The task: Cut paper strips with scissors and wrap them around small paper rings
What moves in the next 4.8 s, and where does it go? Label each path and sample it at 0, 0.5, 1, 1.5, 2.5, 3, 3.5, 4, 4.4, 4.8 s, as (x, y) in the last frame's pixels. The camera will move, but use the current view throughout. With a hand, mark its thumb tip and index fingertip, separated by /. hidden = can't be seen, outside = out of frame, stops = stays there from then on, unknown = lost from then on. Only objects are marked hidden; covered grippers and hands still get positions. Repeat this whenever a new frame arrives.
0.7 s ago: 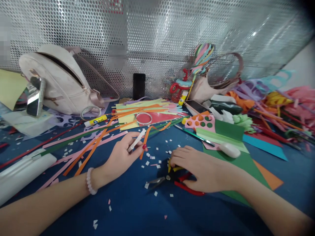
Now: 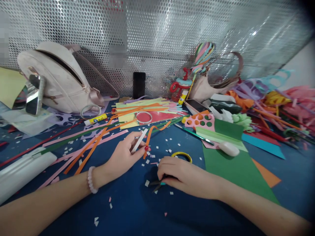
thin white tape roll: (139, 142) (141, 142) (143, 145) (143, 145) (143, 148) (143, 148) (143, 149) (144, 150) stops
orange paper strip: (154, 128) (154, 128) (154, 129) (150, 132) (148, 134) (148, 133) stops
left hand: (145, 147)/(143, 138) (147, 151)/(145, 139) (153, 155)/(149, 142) (155, 155)/(150, 144) (155, 156)/(153, 150) (156, 159)/(152, 149) (155, 158)/(152, 148) (157, 161)/(152, 149) stops
right hand: (164, 179)/(162, 185) (161, 173)/(161, 182) (161, 160)/(161, 163) (158, 161)/(160, 164) (160, 160)/(159, 161) (159, 162)/(161, 162) (159, 164)/(161, 164) (160, 165)/(163, 165) stops

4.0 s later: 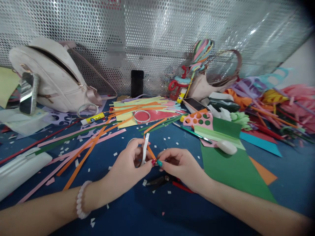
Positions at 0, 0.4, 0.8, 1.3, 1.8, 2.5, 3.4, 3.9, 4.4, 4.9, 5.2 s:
red and yellow handled scissors: (170, 178) (170, 178) (170, 178) (170, 178) (170, 178) (170, 178) (170, 178) (172, 177) (173, 154) (173, 155) (172, 159)
thin white tape roll: (141, 149) (142, 150) (143, 150) (144, 152) (143, 150) (143, 150) (122, 120) (132, 134) (134, 139) (141, 150) (142, 158)
orange paper strip: (146, 132) (147, 131) (147, 130) (149, 131) (149, 127) (151, 133) (140, 164) (130, 183) (135, 183) (142, 187) (144, 189)
left hand: (154, 160)/(150, 148) (153, 161)/(151, 148) (153, 160)/(151, 147) (154, 164)/(153, 150) (154, 162)/(150, 147) (156, 161)/(149, 146) (132, 125)/(128, 119) (138, 139)/(138, 132) (140, 143)/(141, 137) (148, 156)/(149, 150) (152, 161)/(154, 157)
right hand: (158, 165)/(160, 164) (158, 166)/(161, 165) (158, 164)/(162, 165) (160, 166)/(163, 166) (158, 165)/(159, 165) (160, 163)/(161, 169) (164, 233)/(166, 234) (184, 174)/(175, 165) (180, 162)/(176, 152) (172, 165)/(172, 151) (169, 172)/(173, 157)

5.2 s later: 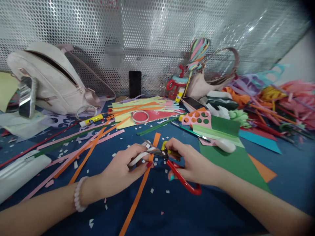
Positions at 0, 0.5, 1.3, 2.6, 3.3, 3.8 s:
red and yellow handled scissors: (168, 158) (169, 159) (171, 171) stops
thin white tape roll: (139, 158) (140, 159) (130, 139) (137, 149) (139, 154) (140, 154)
orange paper strip: (140, 189) (141, 190) (129, 180) (129, 192) (131, 196) (131, 196)
left hand: (148, 161)/(150, 157) (148, 165)/(152, 161) (135, 143)/(136, 138) (144, 160)/(149, 155) (144, 169)/(153, 166) (145, 169)/(154, 165)
right hand: (166, 171)/(170, 157) (164, 169)/(170, 158) (183, 169)/(178, 167) (168, 148)/(169, 150) (166, 150)/(165, 151) (165, 150)/(166, 150)

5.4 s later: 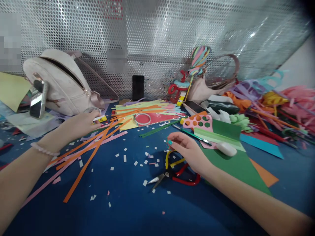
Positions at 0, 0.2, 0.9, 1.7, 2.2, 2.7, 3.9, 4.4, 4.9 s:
red and yellow handled scissors: (171, 173) (171, 173) (171, 173) (171, 173) (169, 173) (173, 147) (162, 160) (171, 146) (168, 181)
thin white tape roll: hidden (119, 132) (124, 133) (127, 137) (131, 142) (134, 146) (138, 155) (137, 151) (133, 145)
dark green paper strip: (161, 128) (161, 128) (167, 125) (137, 149) (148, 132) (151, 134) (152, 133) (153, 134) (152, 136)
right hand: (170, 143)/(169, 140) (167, 149)/(164, 147) (145, 136)/(145, 136) (135, 137)/(137, 135) (184, 170)/(175, 169) (168, 157)/(166, 146) (158, 165)/(163, 160) (165, 155)/(171, 151) (181, 180)/(171, 175)

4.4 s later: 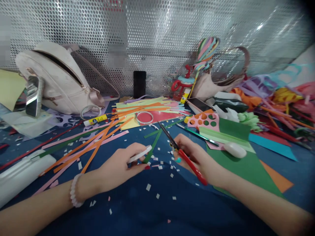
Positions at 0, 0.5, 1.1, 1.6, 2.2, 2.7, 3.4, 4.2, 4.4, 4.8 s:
red and yellow handled scissors: (178, 150) (174, 189) (176, 194) stops
thin white tape roll: (140, 155) (135, 147) (138, 151) (139, 153) (144, 160) (144, 161) (144, 161) (142, 159) (140, 154) (137, 150)
dark green paper strip: (157, 137) (157, 139) (156, 141) (156, 140) (156, 140) (156, 140) (156, 140) (181, 132) (176, 134) (177, 134)
left hand: (145, 164)/(146, 156) (142, 156)/(140, 146) (145, 161)/(143, 148) (146, 163)/(146, 153) (150, 176)/(151, 165) (150, 176)/(152, 165) (150, 177)/(151, 167) (146, 165)/(147, 162) (144, 159)/(145, 154) (143, 154)/(144, 148)
right hand: (172, 161)/(178, 156) (188, 187)/(177, 182) (165, 198)/(161, 203) (162, 183)/(163, 186) (158, 161)/(162, 162) (157, 163)/(163, 164) (158, 164)/(158, 157) (213, 113)/(217, 112) (203, 118)/(204, 112) (166, 147)/(159, 145)

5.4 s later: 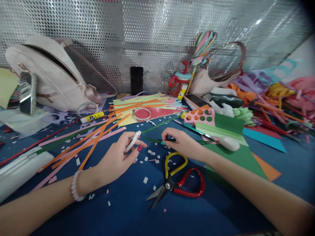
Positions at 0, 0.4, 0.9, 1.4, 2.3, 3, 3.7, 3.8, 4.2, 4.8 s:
red and yellow handled scissors: (172, 183) (172, 183) (172, 183) (172, 183) (172, 183) (172, 183) (172, 183) (172, 183) (172, 183) (174, 190)
thin white tape roll: (132, 143) (129, 142) (127, 140) (141, 155) (143, 153) (143, 153) (141, 151) (140, 152) (141, 152) (129, 136)
dark green paper strip: (160, 141) (171, 148) (167, 149) (166, 165) (162, 167) (163, 165) (158, 170) (158, 171) (163, 167) (168, 148)
left hand: (139, 148)/(138, 139) (140, 148)/(136, 138) (138, 146)/(133, 135) (147, 169)/(150, 165) (144, 162)/(152, 156) (144, 161)/(152, 159) (141, 163)/(148, 164) (143, 167)/(150, 169) (145, 165)/(148, 164) (134, 140)/(132, 129)
right hand: (165, 142)/(165, 143) (161, 150)/(162, 153) (180, 181)/(173, 173) (159, 159)/(157, 161) (169, 153)/(169, 159) (172, 152)/(172, 156) (166, 163)/(164, 171) (166, 159)/(166, 167) (169, 149)/(168, 140) (189, 185)/(177, 179)

